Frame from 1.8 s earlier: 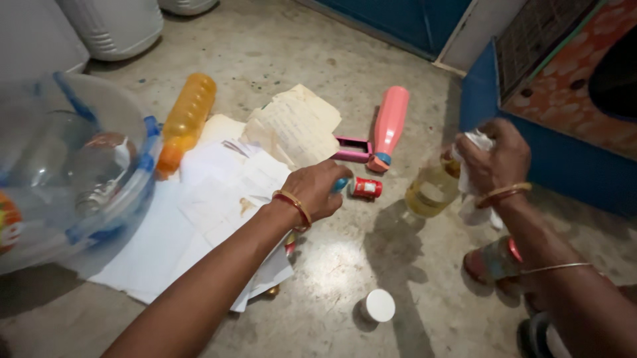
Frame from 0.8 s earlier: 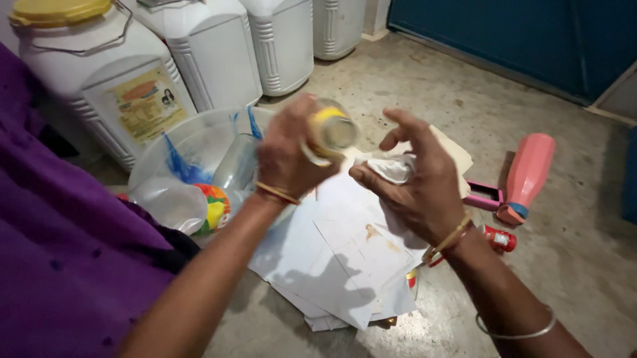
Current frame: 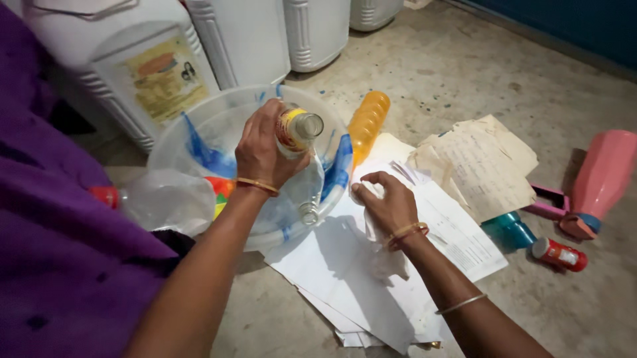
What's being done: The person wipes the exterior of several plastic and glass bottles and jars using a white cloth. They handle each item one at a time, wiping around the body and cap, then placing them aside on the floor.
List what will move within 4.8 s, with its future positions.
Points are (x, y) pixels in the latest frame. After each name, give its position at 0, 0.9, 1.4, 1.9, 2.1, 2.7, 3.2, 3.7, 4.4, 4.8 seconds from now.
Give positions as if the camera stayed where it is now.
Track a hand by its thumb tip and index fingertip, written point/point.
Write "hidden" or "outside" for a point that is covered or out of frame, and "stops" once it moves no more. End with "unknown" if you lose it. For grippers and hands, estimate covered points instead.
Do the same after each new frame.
glass bottle with yellow and red labels: (289, 129) (311, 132) (319, 135) stops
white cloth: (385, 254) (402, 222) (480, 269) (576, 328) (563, 244) (513, 302) (495, 299) (481, 278) (514, 230) (434, 193)
orange plastic bottle: (366, 124) (366, 124) (366, 124) (366, 124) (366, 124) (366, 124) (389, 136) (371, 140) (413, 95) (267, 118)
left hand: (305, 147)/(280, 103) (316, 153)/(331, 115) (331, 159)/(346, 139) (409, 146)/(419, 132) (472, 181)/(455, 163) (525, 239)/(528, 259) (383, 179)/(368, 147) (365, 179)/(349, 158) (409, 156)/(377, 134) (291, 152)/(247, 137)
right hand: (355, 188)/(365, 182) (383, 216)/(388, 206) (397, 238)/(401, 227) (486, 264)/(487, 248) (555, 207)/(555, 199) (522, 238)/(516, 243) (483, 258)/(485, 256) (474, 257)/(479, 255) (495, 220)/(504, 212) (414, 189)/(424, 173)

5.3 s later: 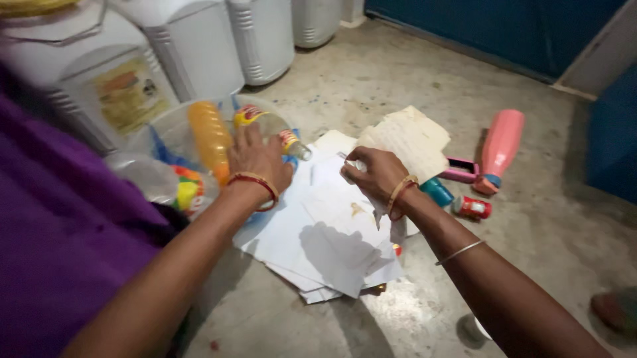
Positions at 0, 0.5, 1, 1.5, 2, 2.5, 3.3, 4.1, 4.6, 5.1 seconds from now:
white cloth: (370, 194) (484, 236) (443, 209) (485, 199) (527, 166) (502, 173) (457, 283) (448, 274) (451, 276) (455, 173)
teal plastic bottle: (434, 190) (434, 190) (436, 188) (454, 179) (487, 220) (480, 236) (431, 212) (432, 215) (436, 221) (430, 200)
left hand: (291, 167)/(274, 141) (397, 206)/(396, 190) (398, 217)/(398, 204) (432, 196)/(428, 191) (516, 222)/(508, 193) (493, 216)/(482, 185) (425, 172)/(411, 174) (433, 186)/(422, 183) (441, 195)/(415, 207) (440, 186)/(409, 177)
right hand: (345, 171)/(353, 162) (464, 196)/(476, 185) (434, 205)/(450, 196) (473, 206)/(487, 185) (506, 171)/(530, 153) (491, 172)/(492, 168) (460, 219)/(445, 222) (460, 206)/(447, 205) (457, 209)/(444, 219) (461, 185)/(461, 176)

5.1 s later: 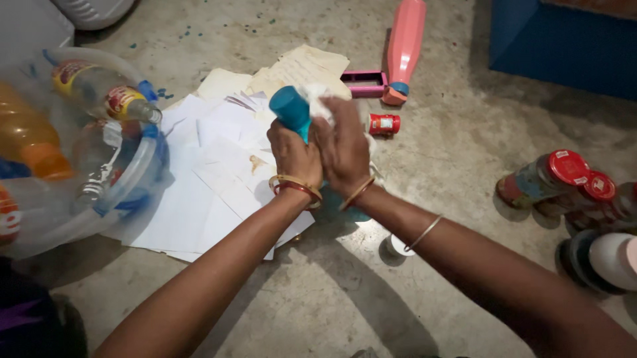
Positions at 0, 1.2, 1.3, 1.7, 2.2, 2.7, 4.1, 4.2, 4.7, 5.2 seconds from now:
white cloth: (320, 101) (372, 201) (370, 205) (321, 124) (333, 128) (356, 140) (369, 126) (374, 130) (392, 157) (389, 104)
teal plastic bottle: (311, 139) (334, 158) (335, 159) (309, 150) (324, 161) (324, 147) (359, 171) (357, 176) (359, 180) (356, 151)
left hand: (317, 120)/(287, 117) (325, 149)/(296, 131) (329, 152)/(298, 135) (309, 121)/(288, 140) (325, 140)/(293, 131) (313, 115)/(289, 123) (375, 157)/(359, 128) (370, 154)/(363, 119) (387, 160)/(364, 124) (337, 87)/(327, 90)
right hand: (327, 116)/(330, 104) (374, 142)/(371, 144) (370, 141)/(366, 141) (326, 130)/(322, 116) (346, 136)/(343, 126) (367, 143)/(359, 136) (342, 75)/(346, 91) (354, 76)/(360, 88) (346, 113)/(358, 100) (415, 50)/(392, 53)

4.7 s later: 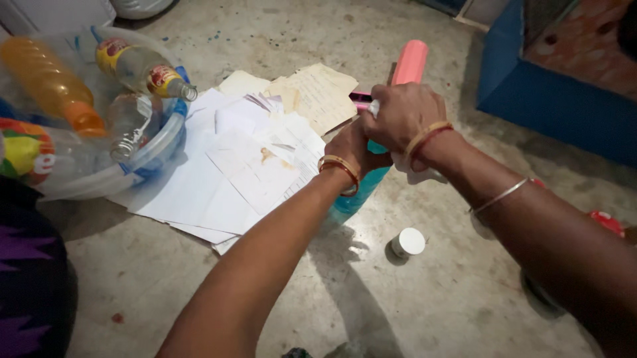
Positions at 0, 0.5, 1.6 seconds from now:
white cloth: (398, 154) (405, 107) (460, 97)
teal plastic bottle: (364, 174) (369, 145) outside
left hand: (391, 159)/(375, 126) (363, 88)/(351, 91) outside
right hand: (367, 111)/(376, 103) (433, 66)/(412, 67) (395, 113)/(431, 19)

